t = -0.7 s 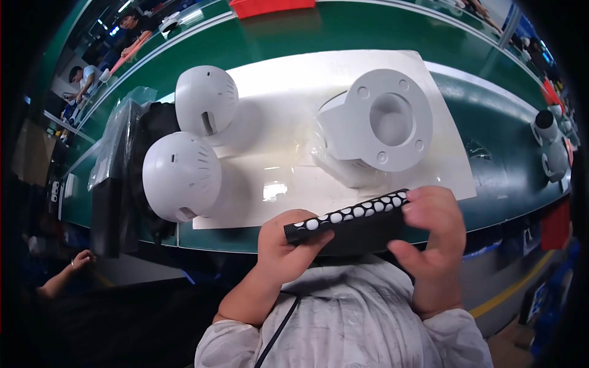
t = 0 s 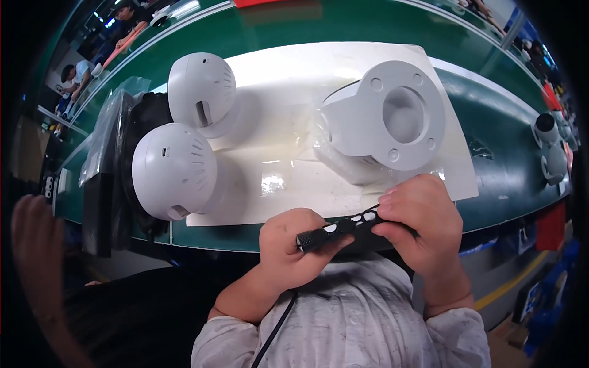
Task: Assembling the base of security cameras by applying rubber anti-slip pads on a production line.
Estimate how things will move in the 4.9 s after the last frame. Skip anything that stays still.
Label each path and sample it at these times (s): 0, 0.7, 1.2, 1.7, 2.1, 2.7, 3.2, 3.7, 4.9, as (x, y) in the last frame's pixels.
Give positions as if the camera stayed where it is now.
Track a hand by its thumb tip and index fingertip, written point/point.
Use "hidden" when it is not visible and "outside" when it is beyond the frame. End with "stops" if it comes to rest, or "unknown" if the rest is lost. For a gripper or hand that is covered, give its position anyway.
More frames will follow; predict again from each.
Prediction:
black perforated pad backing sheet: (350, 230) (349, 247) (364, 228) (407, 221) (403, 221) (402, 227) (399, 226) (399, 225) (359, 224)
round black rubber pad: hidden (375, 212) (408, 143) (428, 86) (419, 89) stops
round black rubber pad: hidden hidden (413, 258) (427, 41) (406, 48) (379, 106) (376, 104) stops
round black rubber pad: hidden hidden (358, 261) (455, 7) (454, 19) (380, 22) (413, 97) (427, 160) (425, 158)
left hand: (345, 237)/(322, 241) (345, 250)/(343, 239) (342, 251)/(346, 235) (378, 234)/(381, 219) (368, 238)/(373, 226) (366, 242)/(373, 230) (360, 242)/(369, 228) (367, 240)/(367, 227) (337, 233)/(322, 225)
right hand: (379, 226)/(384, 215) (371, 249)/(383, 222) (360, 283)/(380, 270) (447, 80)/(462, 11) (436, 95)/(446, 18) (395, 102)/(382, 18) (409, 138)/(383, 99) (436, 166)/(434, 159) (409, 222)/(426, 225)

